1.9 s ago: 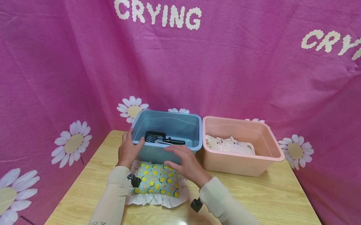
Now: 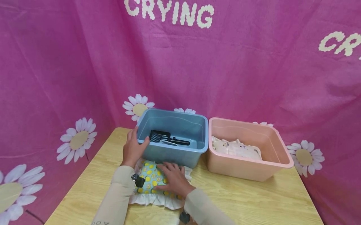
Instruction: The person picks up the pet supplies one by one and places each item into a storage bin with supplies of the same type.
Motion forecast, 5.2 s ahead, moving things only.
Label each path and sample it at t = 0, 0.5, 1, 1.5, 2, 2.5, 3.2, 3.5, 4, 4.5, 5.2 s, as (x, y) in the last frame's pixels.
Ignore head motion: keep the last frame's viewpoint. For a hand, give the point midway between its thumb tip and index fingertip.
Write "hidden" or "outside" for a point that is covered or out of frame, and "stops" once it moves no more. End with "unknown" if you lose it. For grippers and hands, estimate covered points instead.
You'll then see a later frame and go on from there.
lemon-print pillow with white ruffle: (161, 181) (161, 181) (161, 181) (163, 181) (161, 181) (163, 183) (168, 190) (172, 193) (177, 194) (183, 189) (193, 180)
right hand: (159, 173) (158, 178) (159, 179) (160, 179) (160, 178) (163, 181) (169, 185) (173, 189) (178, 189) (183, 186) (194, 177)

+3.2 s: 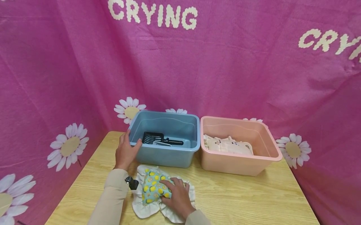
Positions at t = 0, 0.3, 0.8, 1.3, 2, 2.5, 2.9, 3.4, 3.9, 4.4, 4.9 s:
lemon-print pillow with white ruffle: (162, 190) (166, 193) (171, 193) (176, 189) (185, 179) (208, 154) (220, 147) (227, 140) (232, 135) stops
right hand: (164, 186) (168, 189) (172, 189) (177, 185) (186, 175) (208, 153) (219, 146) (225, 139) (229, 134) stops

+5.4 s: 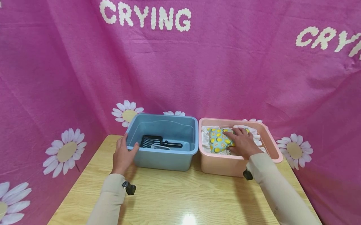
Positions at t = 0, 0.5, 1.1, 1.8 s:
right hand: (225, 139) (227, 141) (229, 140) (232, 136)

